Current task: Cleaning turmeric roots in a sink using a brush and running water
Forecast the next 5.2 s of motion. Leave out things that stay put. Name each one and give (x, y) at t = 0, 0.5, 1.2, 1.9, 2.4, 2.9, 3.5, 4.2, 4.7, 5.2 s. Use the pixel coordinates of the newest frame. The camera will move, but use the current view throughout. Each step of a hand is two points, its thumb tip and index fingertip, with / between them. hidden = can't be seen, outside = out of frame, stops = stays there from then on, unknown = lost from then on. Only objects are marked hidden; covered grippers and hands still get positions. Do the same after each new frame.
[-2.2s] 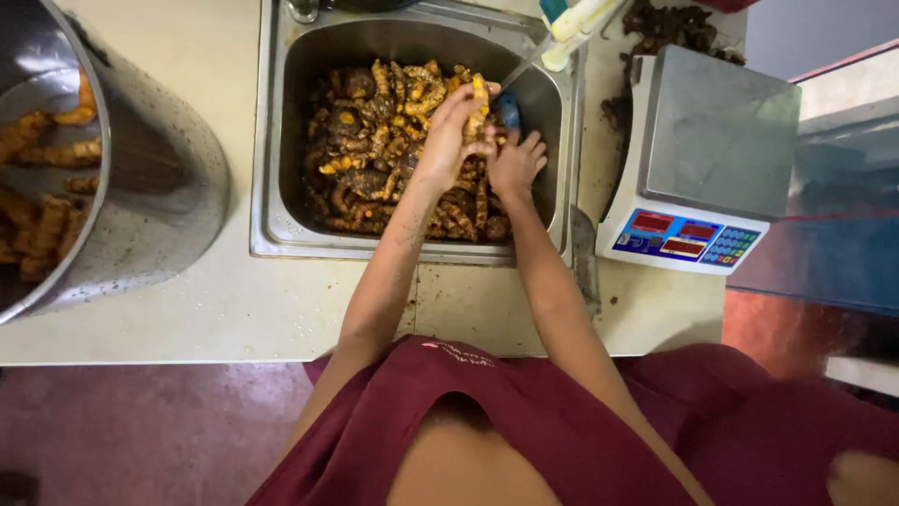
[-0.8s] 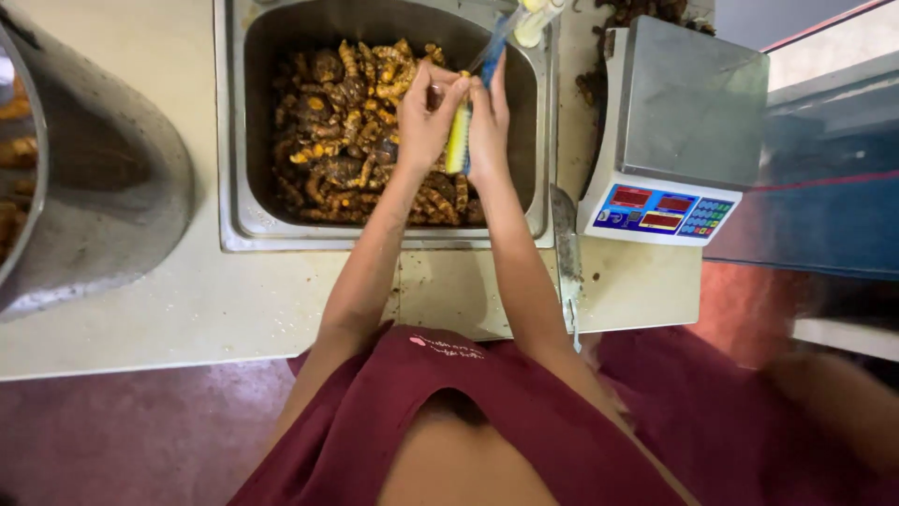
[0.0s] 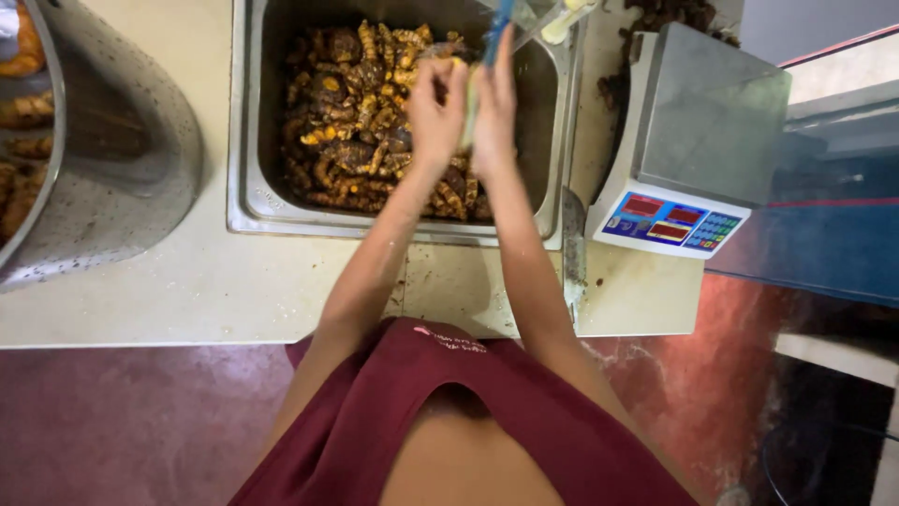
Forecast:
blue scrub brush with yellow bristles: (486, 67) (518, 48) (479, 70) (517, 47) (483, 73) (527, 105) (511, 71) (502, 55) (474, 109) (490, 107)
small turmeric root: (452, 70) (467, 93) (455, 69) (473, 87) (459, 55) (477, 72) (493, 77) (496, 57) (464, 71) hidden
left hand: (462, 72)/(462, 75) (480, 85)/(482, 88) (470, 55)/(470, 62) (485, 77)/(488, 85) (464, 52)/(466, 64) (471, 44)/(491, 53) (500, 62)/(516, 56) (494, 43)/(514, 42) (456, 60)/(476, 55) (455, 70)/(468, 72)
right hand: (475, 64)/(515, 26) (519, 42)/(554, 17) (481, 62)/(504, 29) (520, 33)/(549, 10) (517, 28)/(556, 0) (516, 107)/(551, 84) (531, 25)/outside (528, 59)/(532, 37) (484, 77)/(474, 75) (456, 110)/(479, 58)

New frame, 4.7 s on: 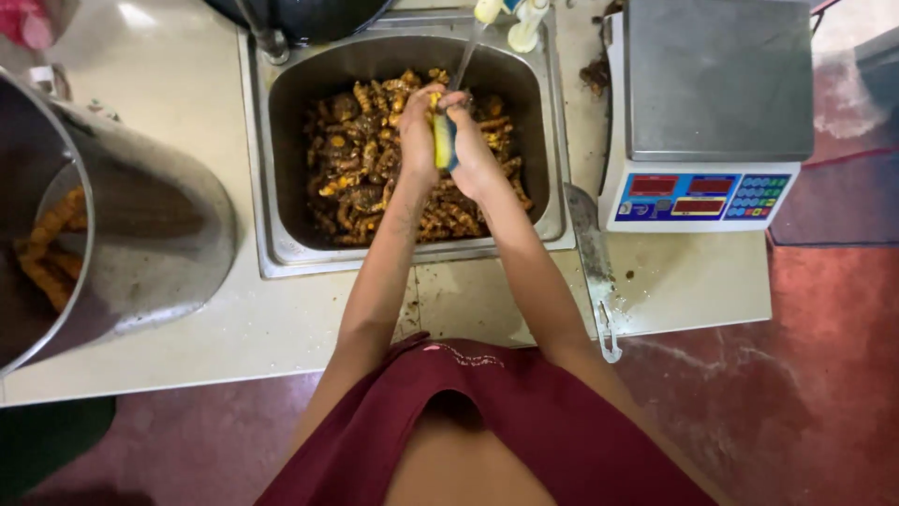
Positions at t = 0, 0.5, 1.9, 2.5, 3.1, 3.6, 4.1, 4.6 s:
blue scrub brush with yellow bristles: (447, 138) (448, 133) (455, 164) (448, 161) (451, 149) (473, 168) (479, 133) (482, 119)
small turmeric root: (434, 107) hidden (433, 81) (430, 77) (418, 83) (429, 99) (448, 97) (467, 95)
left hand: (424, 99)/(441, 90) (424, 108)/(437, 106) (424, 67)/(441, 67) (419, 67)/(440, 65) (408, 72)/(423, 64) (423, 74)/(431, 76) (475, 75)/(511, 74) (460, 76)/(473, 88)
right hand: (448, 107)/(440, 108) (420, 144)/(424, 95) (434, 95)/(422, 118) (440, 90)/(422, 104) (425, 79)/(417, 108) (472, 106)/(471, 82) (465, 118)/(480, 78) (468, 108)/(464, 95)

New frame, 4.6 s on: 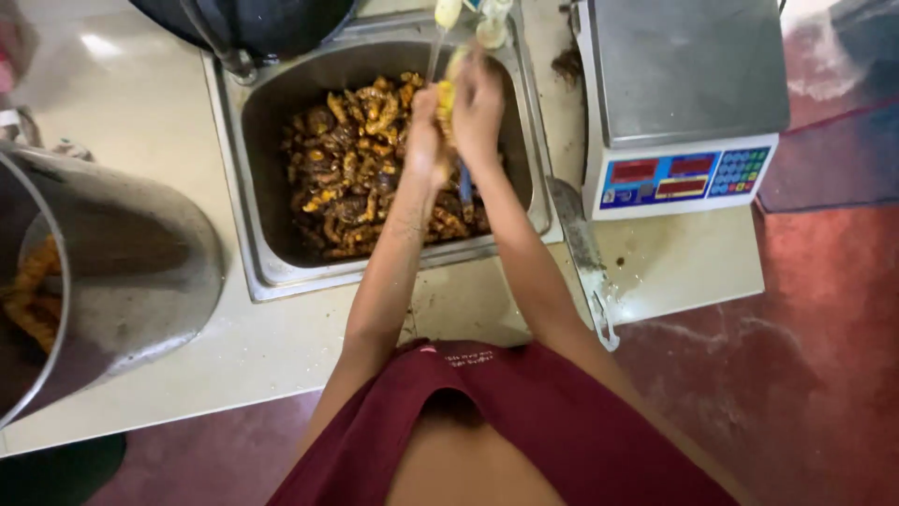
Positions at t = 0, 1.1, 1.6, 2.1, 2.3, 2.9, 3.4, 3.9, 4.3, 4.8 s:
blue scrub brush with yellow bristles: (461, 129) (475, 144) (453, 189) (478, 197) (470, 175) (451, 147) (472, 179) (456, 116) (446, 148) (457, 125)
small turmeric root: (444, 107) (455, 117) (424, 89) (421, 102) (427, 100) (410, 91) (412, 102) (417, 77) (420, 81) (432, 107)
left hand: (435, 89)/(449, 100) (436, 101)/(467, 88) (406, 60)/(437, 36) (423, 80)/(422, 91) (433, 83)/(423, 60) (411, 70)/(395, 72) (395, 79)/(398, 94) (391, 47)/(399, 40) (379, 40)/(385, 69) (407, 71)/(400, 77)
right hand: (446, 119)/(441, 107) (464, 90)/(486, 50) (438, 142)/(442, 99) (476, 155)/(489, 120) (466, 135)/(481, 97) (444, 102)/(457, 63) (466, 144)/(475, 109) (462, 61)/(476, 26) (441, 101)/(448, 62) (466, 74)/(483, 37)

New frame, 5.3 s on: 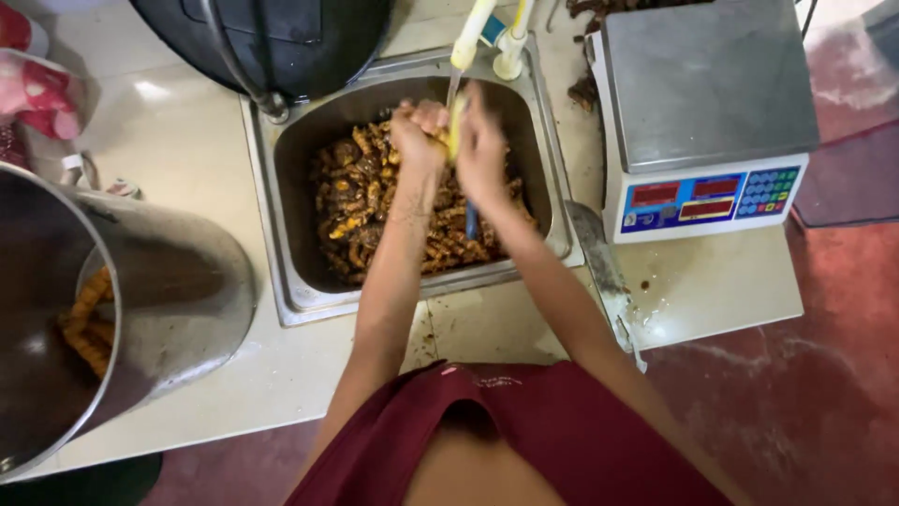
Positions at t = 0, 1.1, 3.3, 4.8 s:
blue scrub brush with yellow bristles: (464, 162) (477, 138) (510, 204) (484, 201)
small turmeric root: (438, 135) (454, 119) hidden hidden
left hand: (414, 101)/(411, 119) (456, 126)/(463, 110) (206, 295)/(201, 301) (443, 139)/(454, 134)
right hand: (460, 116)/(474, 81) (470, 95)/(475, 58) (530, 166)/(515, 172) (489, 170)/(491, 150)

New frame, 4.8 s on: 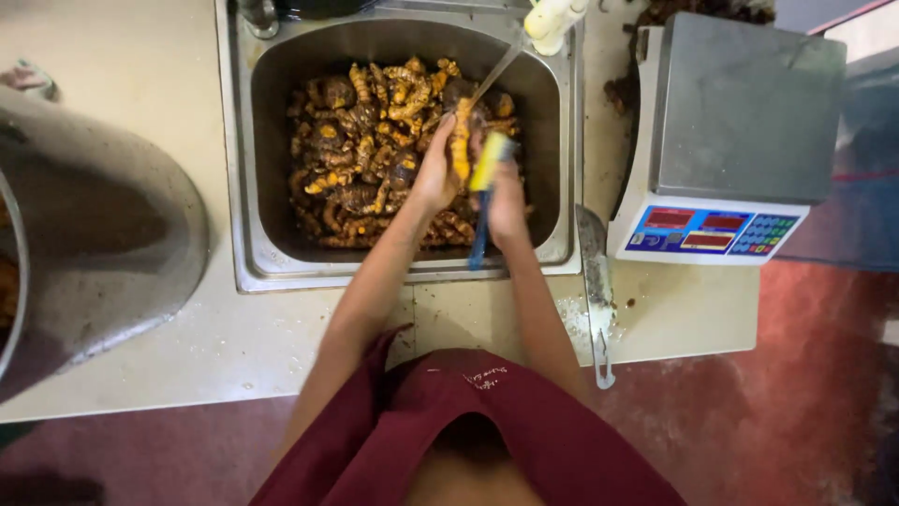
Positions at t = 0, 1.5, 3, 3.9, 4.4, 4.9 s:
blue scrub brush with yellow bristles: (486, 194) (455, 187) (495, 154) (463, 160) (498, 99) (494, 158)
long knobby turmeric root: (461, 138) (438, 144) (472, 137) (457, 108) (457, 137) (457, 90)
left hand: (456, 114)/(467, 110) (442, 114)/(450, 89) (476, 117)/(483, 96) (447, 93)/(464, 70) (464, 95)/(475, 67) (454, 65)/(463, 37)
right hand: (500, 162)/(504, 138) (457, 153)/(470, 123) (502, 125)/(529, 96) (450, 155)/(462, 109) (480, 106)/(496, 64) (511, 120)/(517, 88)

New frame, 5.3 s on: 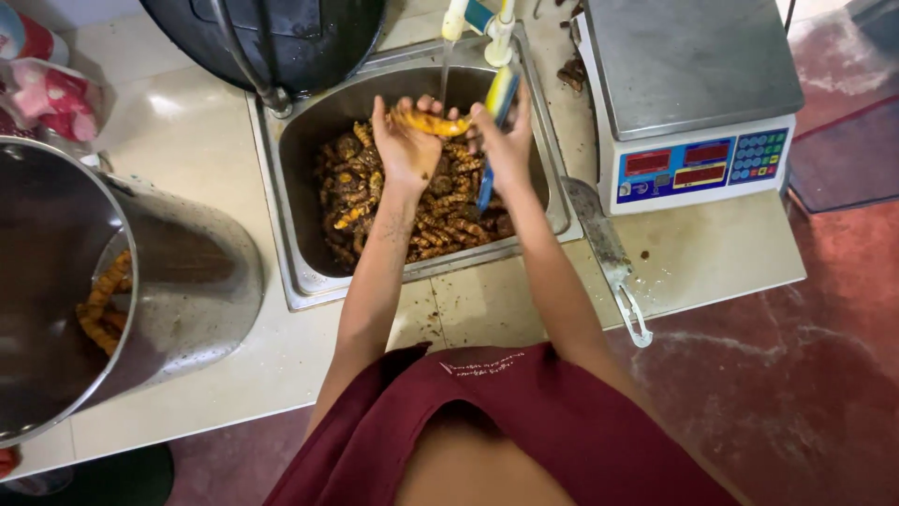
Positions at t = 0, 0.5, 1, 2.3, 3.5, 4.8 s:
blue scrub brush with yellow bristles: (494, 134) (468, 129) (466, 158) (485, 131) (449, 166) (439, 198)
long knobby turmeric root: (430, 124) (445, 124) (441, 105) (449, 70) (428, 87) (410, 106)
left hand: (381, 97)/(407, 112) (433, 108)/(460, 102) (423, 79)/(461, 75) (441, 80)/(447, 81) (432, 37)/(436, 43) (402, 81)/(434, 69)
right hand: (472, 109)/(516, 73) (437, 113)/(479, 62) (458, 124)/(474, 89) (458, 102)/(478, 59) (449, 87)/(450, 82) (428, 117)/(433, 121)

